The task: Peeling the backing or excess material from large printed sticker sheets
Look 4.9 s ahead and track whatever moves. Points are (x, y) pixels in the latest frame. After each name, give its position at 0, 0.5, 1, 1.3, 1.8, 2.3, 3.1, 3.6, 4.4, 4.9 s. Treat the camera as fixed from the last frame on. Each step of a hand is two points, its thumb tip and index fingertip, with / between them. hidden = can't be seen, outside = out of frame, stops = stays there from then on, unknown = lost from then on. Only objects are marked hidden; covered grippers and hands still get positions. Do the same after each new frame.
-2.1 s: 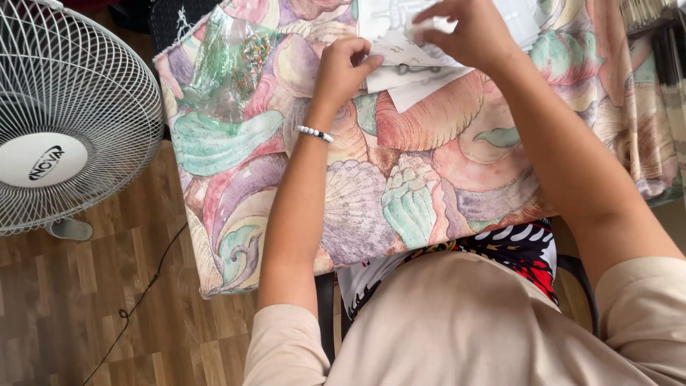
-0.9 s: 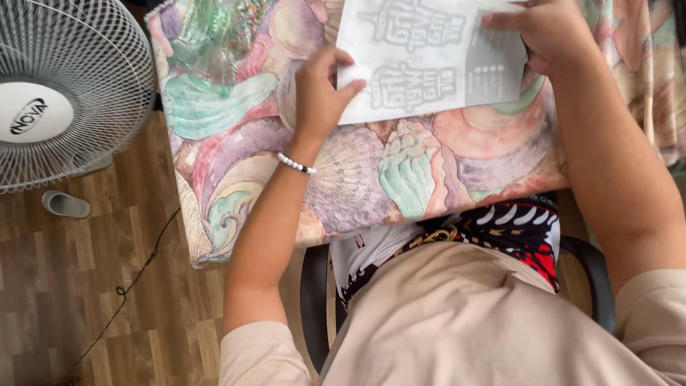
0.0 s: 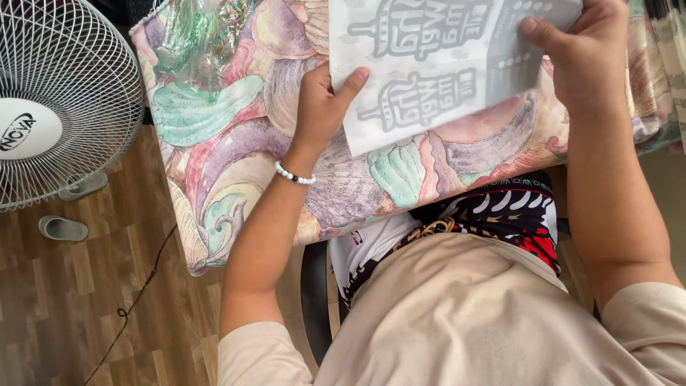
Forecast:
white printed shawarma wrapper sheet: (437, 59) (448, 56) (452, 65) (459, 81) (467, 74) (464, 72) (451, 125) (433, 148) stops
left hand: (365, 73)/(368, 75) (379, 78)/(375, 65) (380, 84)/(378, 69) (384, 90)/(383, 80) (389, 91)/(389, 78) (390, 90)/(391, 77) (395, 153)/(385, 164) (363, 99)/(367, 94) (345, 97)/(355, 99) (341, 96)/(347, 103)
right hand: (519, 26)/(538, 5) (514, 47)/(539, 16) (522, 68)/(539, 40) (522, 73)/(539, 46) (516, 78)/(529, 61) (522, 78)/(542, 51) (457, 49)/(462, 52) (396, 97)/(388, 99) (433, 80)/(424, 88) (450, 86)/(434, 90)

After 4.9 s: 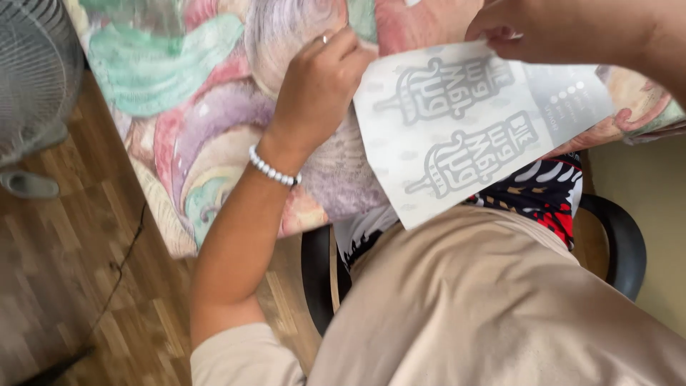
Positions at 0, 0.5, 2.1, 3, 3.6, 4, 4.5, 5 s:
white printed shawarma wrapper sheet: (472, 123) (474, 127) (479, 116) (479, 118) (483, 121) (479, 119) (488, 120) (481, 122)
left hand: (358, 56)/(366, 67) (374, 69)/(386, 63) (387, 89)/(410, 57) (389, 91)/(418, 56) (394, 91)/(441, 56) (399, 91)/(446, 53) (404, 89)/(450, 46) (385, 90)/(410, 56)
right hand: (498, 40)/(474, 43) (502, 46)/(441, 53) (566, 19)/(519, 20) (555, 23)/(523, 16) (576, 31)/(500, 38) (569, 24)/(490, 41) unknown

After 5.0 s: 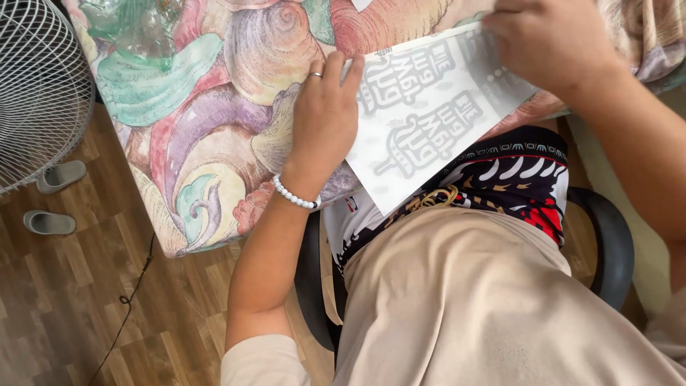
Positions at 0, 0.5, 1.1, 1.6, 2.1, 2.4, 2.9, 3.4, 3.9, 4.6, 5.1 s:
white printed shawarma wrapper sheet: (431, 109) (431, 110) (430, 111) (427, 108) (451, 58) (425, 10) (417, 50) (412, 78) (423, 69) (431, 75) (430, 80)
left hand: (340, 89)/(357, 57) (340, 90)/(359, 55) (347, 88)/(365, 54) (431, 84)/(417, 35) (431, 37)/(396, 39) (370, 36)/(371, 33) (304, 91)/(266, 28) (320, 83)/(324, 73) (350, 122)/(359, 111) (349, 150)/(363, 139) (347, 152)/(356, 142)
right hand: (517, 31)/(501, 37) (410, 50)/(408, 62) (394, 66)/(393, 65) (503, 26)/(483, 30) outside (478, 6)/outside unknown

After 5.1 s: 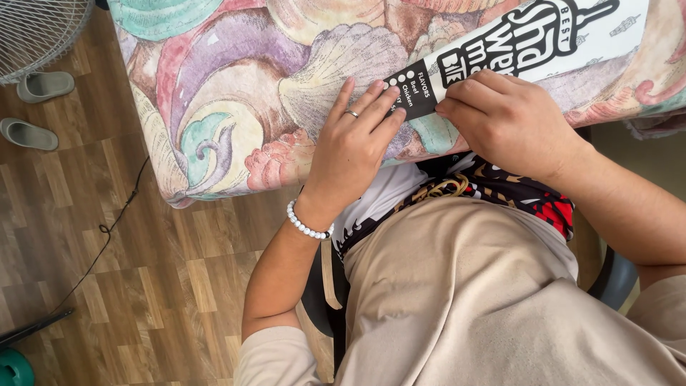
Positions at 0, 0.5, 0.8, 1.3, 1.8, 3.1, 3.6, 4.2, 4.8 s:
white printed shawarma wrapper sheet: (509, 56) (507, 58) (504, 60) (498, 59) (497, 64) (495, 56) (483, 58) (498, 57) (505, 55)
left hand: (391, 122)/(402, 112) (395, 125)/(399, 118) (396, 121)/(398, 122) (385, 123)/(396, 126) (387, 118)/(395, 121) (400, 109)/(411, 101) (402, 119)/(413, 108) (411, 113)/(455, 91) (423, 102)/(448, 97)
right hand: (451, 106)/(446, 106) (453, 105)/(445, 106) (449, 102)/(447, 105) (502, 87)/(495, 88) (545, 78)/(534, 77) (440, 55)/(447, 65) unknown

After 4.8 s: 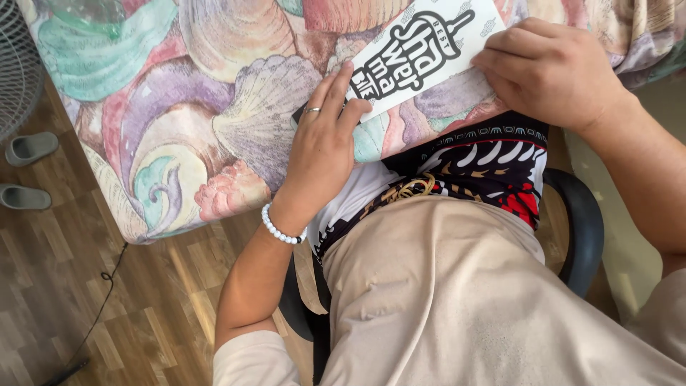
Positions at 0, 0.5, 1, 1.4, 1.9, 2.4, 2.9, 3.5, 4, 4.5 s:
white printed shawarma wrapper sheet: (407, 66) (400, 66) (401, 62) (397, 64) (400, 62) (413, 63) (435, 55) outside hidden hidden
left hand: (343, 120)/(364, 112) (357, 129)/(393, 88) (334, 127)/(345, 94) (341, 151)/(356, 105) (325, 126)/(335, 105) (334, 101)/(327, 80) (355, 56)/(361, 40) outside outside outside
right hand: (489, 57)/(480, 58) (443, 25)/(418, 21) (481, 10)/outside (413, 65)/(396, 61) (476, 59)/(491, 77) (359, 81)/(353, 58) (414, 50)/(423, 36) outside outside outside

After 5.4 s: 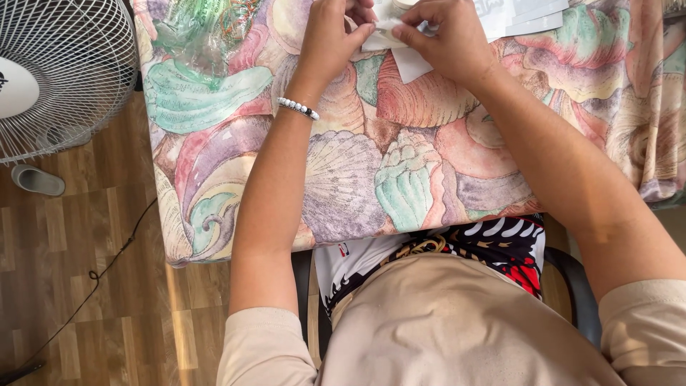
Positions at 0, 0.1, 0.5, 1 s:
white printed shawarma wrapper sheet: (472, 13) (469, 15) (465, 13) outside
left hand: (374, 25)/(371, 10) (374, 25)/(373, 10) (387, 29)/(378, 23) (384, 6)/(373, 15)

